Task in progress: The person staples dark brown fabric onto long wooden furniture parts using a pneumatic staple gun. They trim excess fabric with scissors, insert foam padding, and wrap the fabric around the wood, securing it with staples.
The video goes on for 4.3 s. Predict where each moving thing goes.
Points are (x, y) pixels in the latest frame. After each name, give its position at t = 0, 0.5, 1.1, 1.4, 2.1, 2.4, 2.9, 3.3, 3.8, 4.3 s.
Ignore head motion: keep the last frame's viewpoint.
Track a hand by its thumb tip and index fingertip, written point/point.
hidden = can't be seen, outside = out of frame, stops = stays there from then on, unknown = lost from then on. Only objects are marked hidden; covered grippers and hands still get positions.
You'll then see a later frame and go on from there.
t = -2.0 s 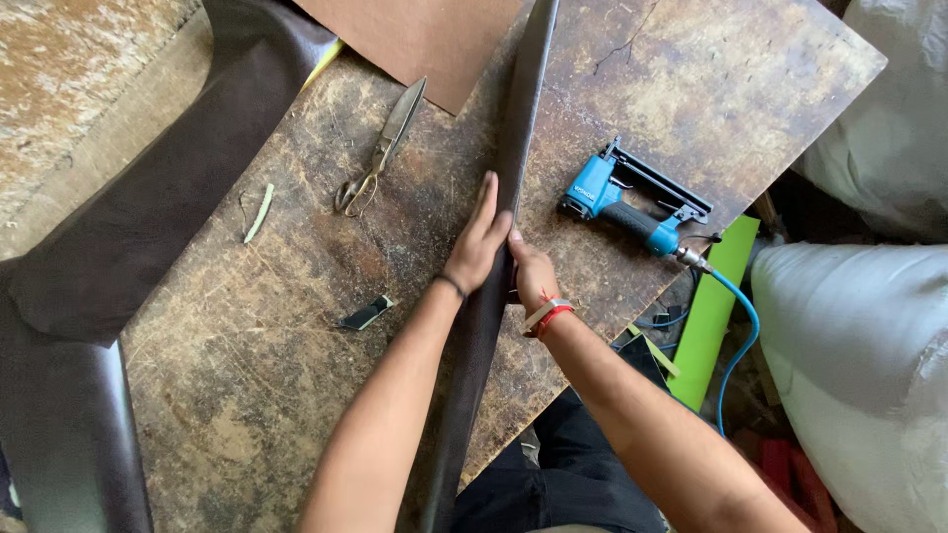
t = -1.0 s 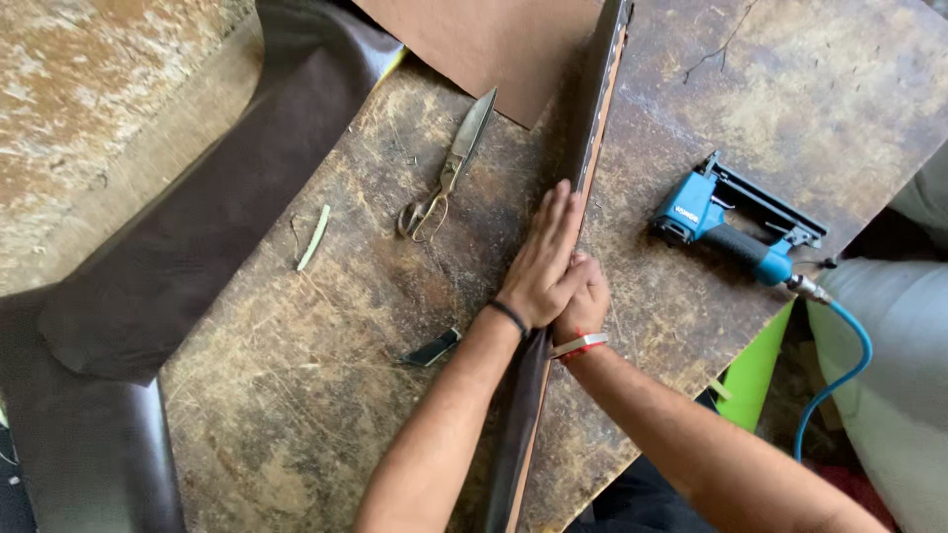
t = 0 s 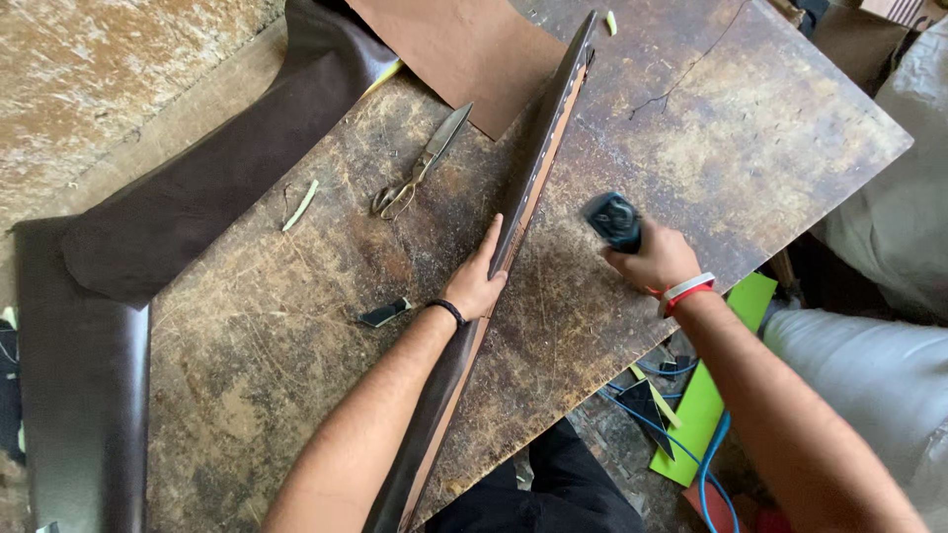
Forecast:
long narrow plank upholstered in dark brown leather: (474, 311) (466, 317) (469, 317) (473, 317) (517, 282) (515, 279) (509, 258) (508, 263) (507, 260) (499, 266)
blue pneumatic staple gun: (625, 230) (564, 223) (548, 252) (555, 256) (652, 247) (652, 247) (652, 247) (652, 247) (638, 234) (575, 207)
left hand: (506, 276)/(495, 214) (493, 270)/(485, 209) (491, 275)/(486, 209) (494, 282)/(488, 212) (526, 247)/(512, 209) (499, 279)/(499, 249) (531, 234)/(512, 182) (522, 265)/(498, 212) (518, 266)/(504, 205) (511, 264)/(494, 201)
right hand: (611, 260)/(630, 232) (555, 247)/(572, 236) (544, 279)/(575, 274) (557, 282)/(580, 271) (542, 238)/(525, 254) (550, 233)/(533, 243) (524, 230)/(513, 237) (535, 225)/(519, 226) (613, 256)/(640, 211) (570, 232)/(581, 216)

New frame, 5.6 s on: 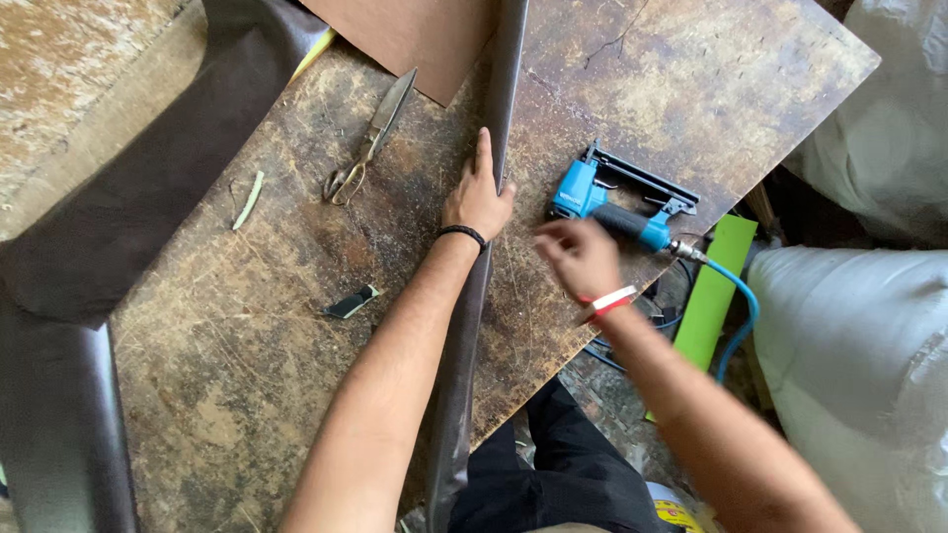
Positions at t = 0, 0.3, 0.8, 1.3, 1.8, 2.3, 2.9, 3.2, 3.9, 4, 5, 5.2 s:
long narrow plank upholstered in dark brown leather: (478, 244) (494, 241) (483, 238) (480, 213) (481, 223) (476, 225) (476, 224) (472, 225) (473, 209) (479, 209) (460, 234) (464, 234)
blue pneumatic staple gun: (619, 201) (619, 201) (619, 201) (619, 201) (619, 201) (602, 184) (542, 187) (531, 225) (600, 221) stops
left hand: (510, 186)/(477, 125) (495, 222)/(475, 190) (460, 269)/(460, 233) (497, 215)/(477, 164) (488, 257)/(457, 205) (487, 254)/(463, 192) (479, 252)/(458, 191) (477, 250)/(453, 186) (481, 225)/(462, 151) (495, 218)/(468, 149) (452, 287)/(434, 230) (476, 288)/(473, 237)
right hand: (541, 242)/(543, 237) (510, 226)/(503, 238) (510, 219)/(497, 233) (498, 222)/(487, 230) (493, 213)/(486, 224) (589, 214)/(597, 169) (537, 211)/(551, 185) (525, 248)/(539, 228) (552, 250)/(566, 215) (528, 266)/(540, 253) (466, 294)/(454, 302) (480, 295)/(465, 288)

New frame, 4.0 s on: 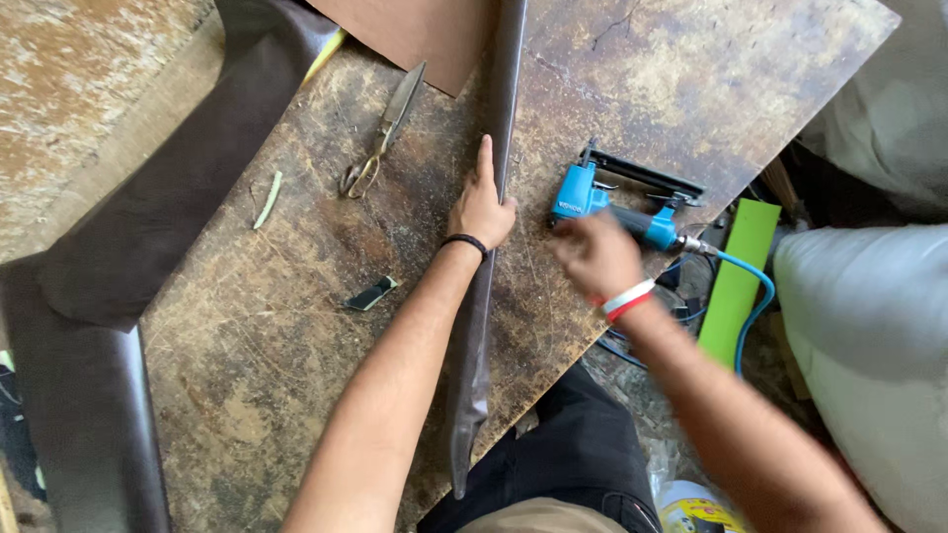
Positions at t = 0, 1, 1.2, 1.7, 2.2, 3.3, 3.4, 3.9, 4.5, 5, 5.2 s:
long narrow plank upholstered in dark brown leather: (493, 195) (476, 221) (480, 221) (481, 191) (473, 180) (474, 185) (475, 189) (473, 192) (494, 204) (479, 237) (481, 237)
blue pneumatic staple gun: (622, 200) (622, 200) (622, 200) (622, 200) (580, 186) (518, 236) (519, 250) (566, 210) (606, 216) stops
left hand: (510, 204)/(480, 135) (471, 273)/(450, 217) (495, 274)/(489, 221) (491, 277)/(449, 222) (477, 272)/(450, 204) (472, 272)/(449, 203) (470, 277)/(451, 204) (477, 278)/(445, 207) (491, 268)/(470, 227) (461, 358)/(449, 301) (487, 337)/(465, 278)
right hand: (546, 249)/(558, 236) (485, 282)/(473, 291) (498, 282)/(483, 276) (489, 272)/(496, 271) (573, 213)/(584, 166) (519, 258)/(545, 237) (521, 267)/(549, 251) (566, 232)/(569, 194) (495, 294)/(479, 306) (503, 303)/(490, 313) (507, 303)/(491, 308)

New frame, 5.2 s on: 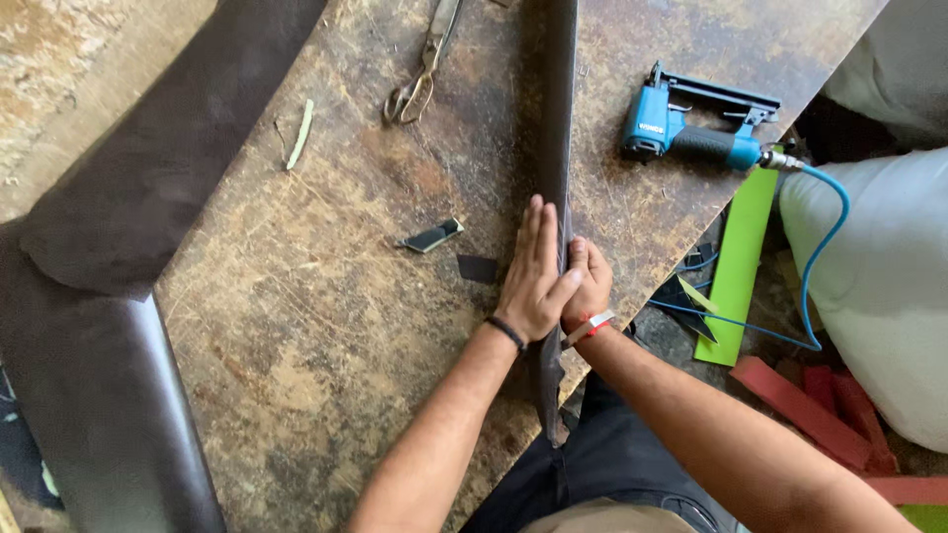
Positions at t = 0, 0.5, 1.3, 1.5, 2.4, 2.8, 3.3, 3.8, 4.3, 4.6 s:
long narrow plank upholstered in dark brown leather: (554, 160) (546, 123) (538, 110) (537, 112) (547, 126) (557, 153) (563, 175) (554, 130) (540, 128) (540, 101)
blue pneumatic staple gun: (696, 124) (696, 124) (619, 181) (618, 185) (647, 161) (676, 167) (676, 167) (676, 167) (656, 149) (617, 151)
left hand: (572, 265)/(542, 205) (549, 271)/(511, 221) (531, 253)/(504, 191) (529, 255)/(505, 192) (546, 263)/(514, 191) (571, 248)/(536, 197) (556, 324)/(526, 275) (567, 298)/(528, 253) (528, 311)/(489, 256) (523, 307)/(487, 252)
right hand: (580, 233)/(561, 242) (554, 219)/(540, 221) (619, 205)/(622, 182) (607, 210)/(614, 191) (634, 185)/(625, 140) (565, 285)/(551, 312) (577, 284)/(565, 297) (551, 273)/(544, 287) (611, 190)/(623, 139) (613, 182)/(617, 137)

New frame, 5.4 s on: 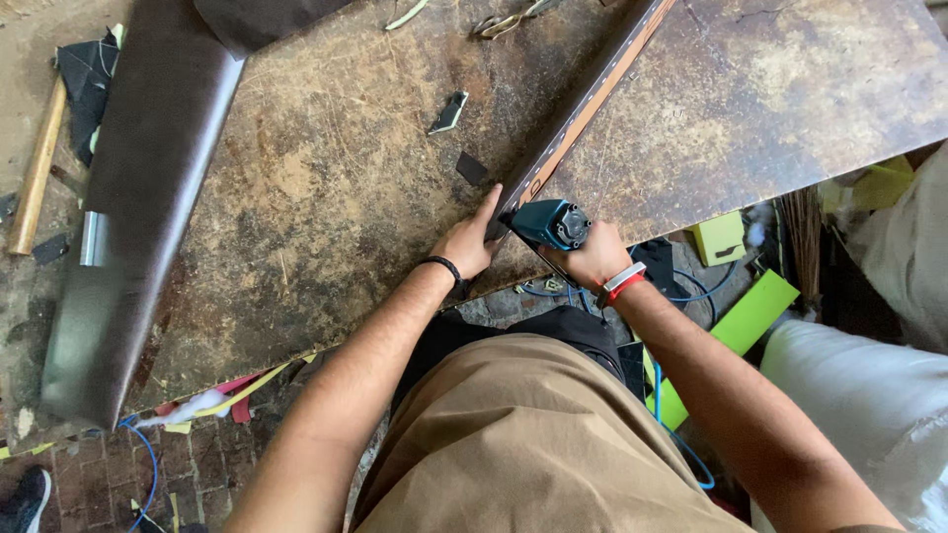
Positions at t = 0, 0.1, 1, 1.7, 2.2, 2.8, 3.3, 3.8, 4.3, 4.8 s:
long narrow plank upholstered in dark brown leather: (590, 92) (587, 98) (585, 112) (580, 103) (594, 85) (610, 89) (554, 94) (342, 115) (87, 250) (117, 262)
blue pneumatic staple gun: (552, 231) (546, 242) (505, 282) (640, 172) (684, 139) (681, 126) stops
left hand: (493, 246)/(496, 181) (492, 251)/(497, 182) (467, 291)/(464, 228) (407, 318)/(415, 264) (451, 281)/(421, 236) (486, 249)/(466, 171) (467, 248)/(430, 163) (377, 294)/(278, 249) (120, 354)/(5, 330) (123, 336)/(58, 325)
right hand: (545, 252)/(561, 239) (540, 264)/(553, 247) (505, 303)/(532, 296) (632, 202)/(636, 152) (672, 171)/(656, 138) (595, 214)/(596, 199) (549, 120)/(548, 131) (341, 199)/(354, 214) (221, 284)/(229, 286) (250, 235)/(261, 237)

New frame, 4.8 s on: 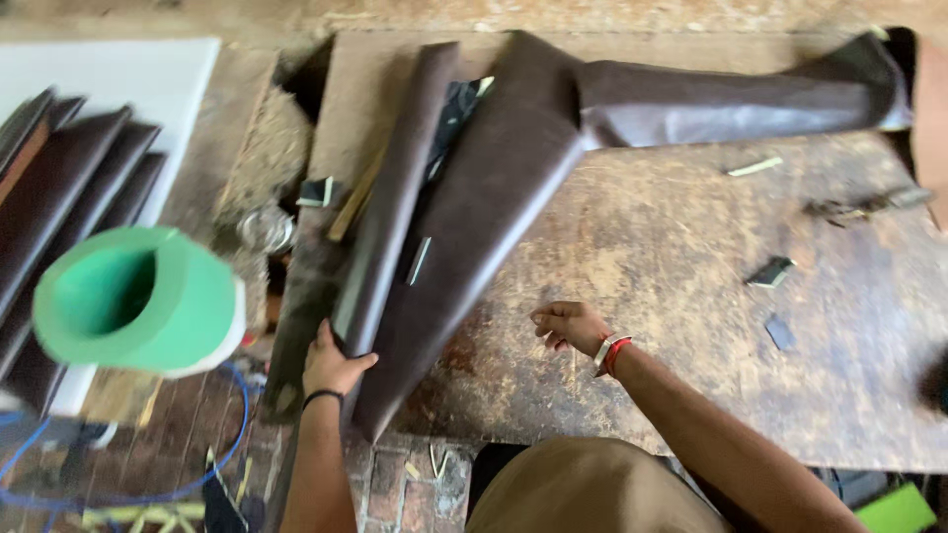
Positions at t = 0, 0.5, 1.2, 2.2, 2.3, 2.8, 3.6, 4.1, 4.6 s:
long narrow plank upholstered in dark brown leather: (370, 274) (355, 229) stops
large metal scissors with brass handles: (871, 206) (871, 206) (867, 219) (863, 248) (879, 275) (775, 296) (613, 287) (624, 273) (624, 273)
loose dark brown leather sheet with tan backing: (792, 104) (792, 104) (792, 104) (835, 168) (833, 197) (732, 321) (674, 328) (700, 331) (673, 316)
long plank padded with yellow foam: outside outside outside outside outside (932, 301) (852, 306) stops
left hand: (373, 354)/(320, 320) (555, 313)/(552, 286) (706, 205)/(708, 162) (731, 225)/(745, 150) (735, 252)/(744, 182) (688, 383)/(682, 317) (638, 410)/(625, 350) (652, 366)/(639, 337) (636, 277)/(631, 272)
right hand: (538, 318)/(534, 317) (683, 322)/(673, 320) (824, 225)/(813, 243) (830, 259)/(820, 268) (843, 287)/(831, 294) (740, 293)/(734, 312) (584, 291)/(588, 305) (817, 354)/(840, 314) (820, 355)/(816, 300)

